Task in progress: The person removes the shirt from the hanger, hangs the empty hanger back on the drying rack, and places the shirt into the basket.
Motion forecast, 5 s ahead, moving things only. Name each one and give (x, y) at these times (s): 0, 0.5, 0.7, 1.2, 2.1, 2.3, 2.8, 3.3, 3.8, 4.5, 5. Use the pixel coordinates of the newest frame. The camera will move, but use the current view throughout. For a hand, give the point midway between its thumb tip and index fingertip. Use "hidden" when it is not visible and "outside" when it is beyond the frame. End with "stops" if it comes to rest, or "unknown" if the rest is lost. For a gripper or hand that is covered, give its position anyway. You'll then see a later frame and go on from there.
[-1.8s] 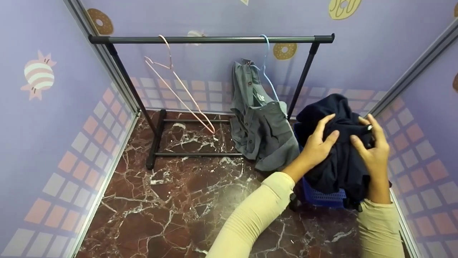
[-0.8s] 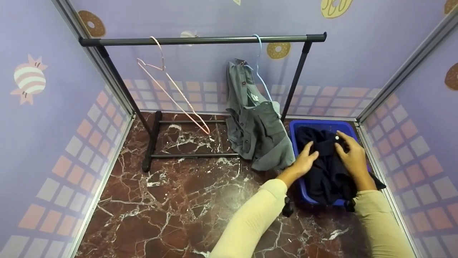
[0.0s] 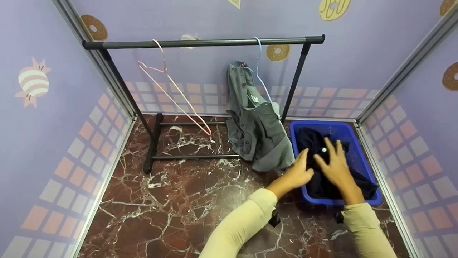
left hand: (306, 155) (292, 173) (279, 176) (247, 163) (224, 155) (224, 154) (222, 154) (222, 155) (221, 156) (226, 151) (233, 147)
right hand: (318, 143) (304, 151) (306, 151) (299, 151) (299, 163) (300, 159) (331, 153) (332, 161) (326, 167) (324, 143) (313, 124)

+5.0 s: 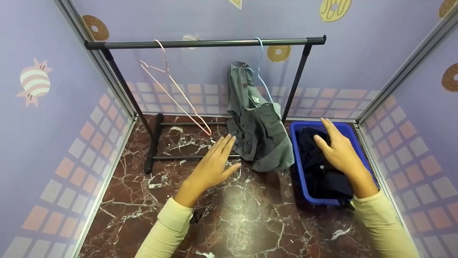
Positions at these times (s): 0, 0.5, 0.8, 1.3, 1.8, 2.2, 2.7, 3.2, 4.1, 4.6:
grey-green shirt: (258, 125) (258, 125) (258, 125) (258, 125) (260, 126) (260, 126) (261, 129) (263, 136) (257, 148) (255, 156)
light blue hanger: (260, 77) (260, 77) (260, 77) (260, 78) (263, 78) (265, 77) (266, 85) (267, 99) (261, 123) (257, 133)
left hand: (234, 147) (236, 128) (231, 115) (224, 109) (222, 105) (220, 98) (216, 87) (221, 88) (228, 123) (225, 136)
right hand: (314, 124) (291, 111) (280, 103) (269, 104) (280, 105) (286, 102) (290, 110) (293, 123) (291, 136) (284, 144)

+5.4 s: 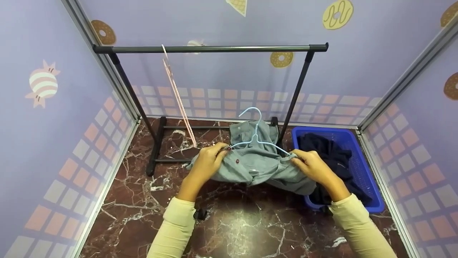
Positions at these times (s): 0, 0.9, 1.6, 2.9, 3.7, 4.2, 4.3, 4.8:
grey-green shirt: (255, 163) (255, 162) (255, 161) (254, 160) (248, 157) (246, 155) (246, 155) (242, 157)
light blue hanger: (256, 143) (259, 142) (259, 143) (254, 142) (243, 135) (238, 131) (237, 131) (243, 132)
left hand: (226, 146) (234, 142) (246, 140) (244, 138) (233, 132) (226, 127) (227, 126) (232, 124)
right hand: (286, 157) (288, 157) (286, 157) (283, 152) (292, 146) (292, 145) (292, 146) (278, 155)

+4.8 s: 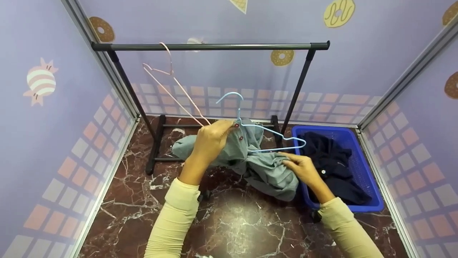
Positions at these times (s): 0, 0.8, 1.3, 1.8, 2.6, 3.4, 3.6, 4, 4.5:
grey-green shirt: (242, 156) (239, 158) (241, 161) (242, 163) (239, 165) (238, 166) (237, 167) (240, 169) (242, 172)
light blue hanger: (243, 130) (248, 133) (257, 140) (259, 143) (264, 142) (284, 139) (293, 132) (296, 122) (284, 120)
left hand: (233, 123) (237, 124) (246, 131) (248, 133) (235, 137) (224, 140) (222, 141) (239, 144) (261, 161)
right hand: (279, 154) (295, 145) (283, 152) (282, 158) (294, 155) (317, 156) (324, 155) (322, 147) (309, 145)

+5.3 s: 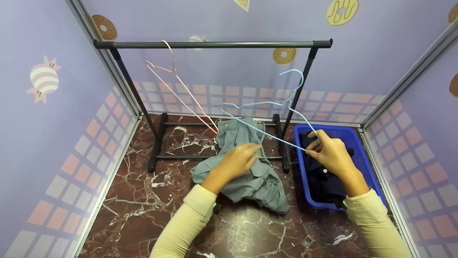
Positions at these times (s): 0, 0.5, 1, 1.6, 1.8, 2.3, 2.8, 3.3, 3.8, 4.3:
light blue hanger: (281, 115) (282, 110) (278, 108) (271, 100) (268, 96) (261, 82) (243, 80) (228, 85) (223, 82) (223, 84)
left hand: (258, 148) (230, 100) (206, 51) (202, 44) (203, 43) (203, 43) (203, 44) (204, 44) (203, 43) (205, 38)
right hand: (305, 142) (305, 138) (303, 136) (299, 126) (297, 122) (291, 107) (276, 101) (261, 106) (251, 115) (247, 124)

